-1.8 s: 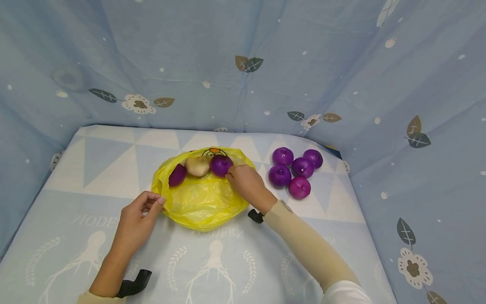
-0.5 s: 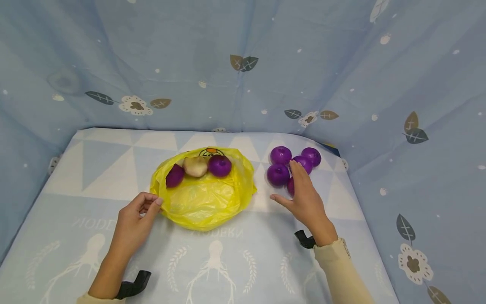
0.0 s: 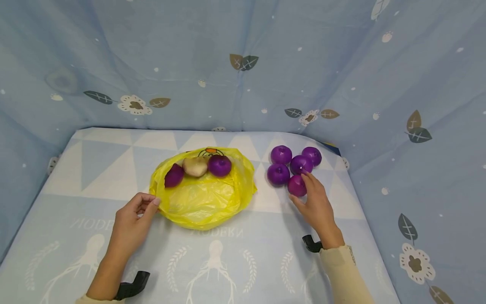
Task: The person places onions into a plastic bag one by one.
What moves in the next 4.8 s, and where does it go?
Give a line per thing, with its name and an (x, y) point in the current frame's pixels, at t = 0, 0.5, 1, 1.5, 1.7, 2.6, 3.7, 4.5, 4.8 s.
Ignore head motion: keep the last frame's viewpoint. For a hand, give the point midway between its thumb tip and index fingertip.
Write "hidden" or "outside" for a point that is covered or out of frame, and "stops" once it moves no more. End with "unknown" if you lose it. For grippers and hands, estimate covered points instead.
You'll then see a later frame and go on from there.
magenta onion: (298, 186) (298, 185) (298, 185) (298, 186) (298, 186) (302, 188) (251, 178) (187, 192) (177, 195)
right hand: (295, 186) (298, 187) (298, 186) (298, 186) (298, 186) (300, 188) (252, 181) (187, 192) (177, 195)

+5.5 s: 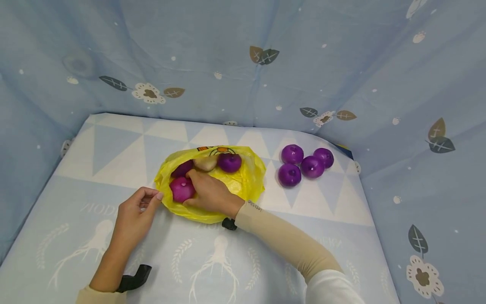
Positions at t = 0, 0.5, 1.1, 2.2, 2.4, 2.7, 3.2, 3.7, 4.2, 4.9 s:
right hand: (183, 190) (182, 194) (190, 191) (279, 180) (285, 177) stops

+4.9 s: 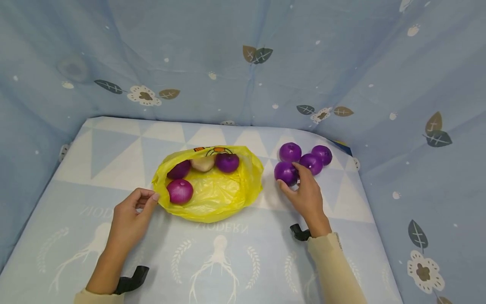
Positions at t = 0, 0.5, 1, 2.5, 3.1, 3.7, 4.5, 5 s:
purple onion: (286, 173) (267, 172) (249, 174) (209, 180) (202, 181) stops
right hand: (284, 173) (265, 174) (246, 176) (208, 180) (202, 182) (201, 181) (203, 181) (207, 183)

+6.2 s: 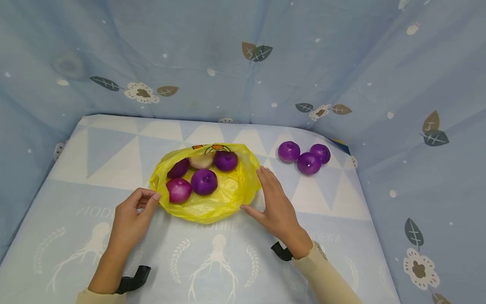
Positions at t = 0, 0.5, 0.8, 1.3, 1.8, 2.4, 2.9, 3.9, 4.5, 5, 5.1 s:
purple onion: (308, 163) (308, 163) (308, 163) (308, 163) (308, 163) (305, 165) (305, 166) (305, 174) (296, 173) (276, 170) (268, 171)
right hand: (249, 190) (275, 188) (286, 188) (300, 177) (305, 167) (304, 163) (305, 164) (304, 171) (295, 173) (273, 172) (266, 172)

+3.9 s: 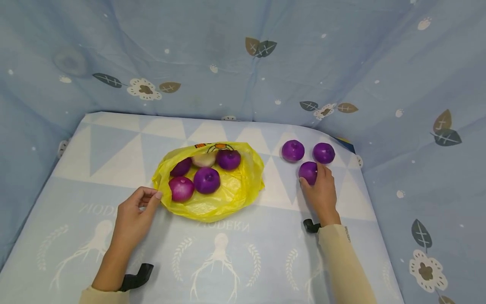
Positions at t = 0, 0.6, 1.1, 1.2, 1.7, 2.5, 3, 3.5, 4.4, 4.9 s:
purple onion: (309, 173) (300, 172) (279, 169) (271, 170) (243, 172) (235, 178) stops
right hand: (308, 171) (299, 172) (276, 171) (269, 172) (241, 172) (232, 178) (232, 180) (231, 180) (239, 178) (256, 179)

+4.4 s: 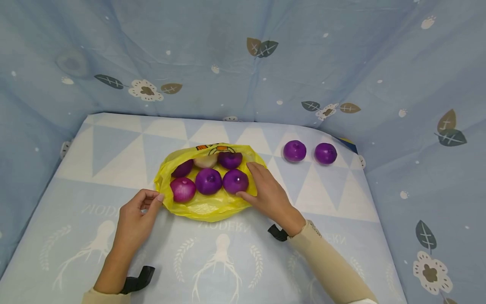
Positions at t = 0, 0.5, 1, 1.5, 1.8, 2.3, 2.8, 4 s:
right hand: (240, 179) (258, 180) (276, 174) (300, 166) (315, 160) (327, 152) (326, 152) unknown

